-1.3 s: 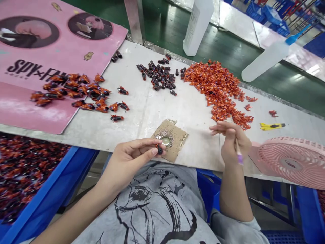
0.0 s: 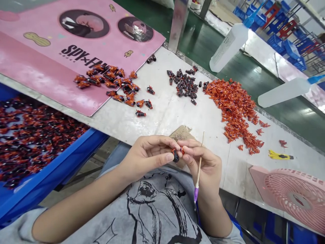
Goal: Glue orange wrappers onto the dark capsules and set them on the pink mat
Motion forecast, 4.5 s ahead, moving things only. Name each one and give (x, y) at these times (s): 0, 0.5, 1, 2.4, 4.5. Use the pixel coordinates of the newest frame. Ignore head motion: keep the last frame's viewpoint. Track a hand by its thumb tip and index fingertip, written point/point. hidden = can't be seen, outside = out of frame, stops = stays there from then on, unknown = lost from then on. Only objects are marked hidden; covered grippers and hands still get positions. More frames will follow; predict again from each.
orange wrapper: (182, 150) (184, 155) (180, 160) (176, 162) hidden
wooden glue stick with purple tip: (199, 169) (201, 171) (197, 173) (193, 169) (206, 157)
left hand: (178, 157)/(178, 149) (184, 156)/(184, 151) (179, 157)/(184, 153) (170, 161)/(175, 157) (173, 83)/(177, 85)
right hand: (180, 154)/(183, 150) (181, 162)/(186, 154) (176, 162)/(178, 152) (173, 165)/(170, 159) (194, 154)/(189, 150)

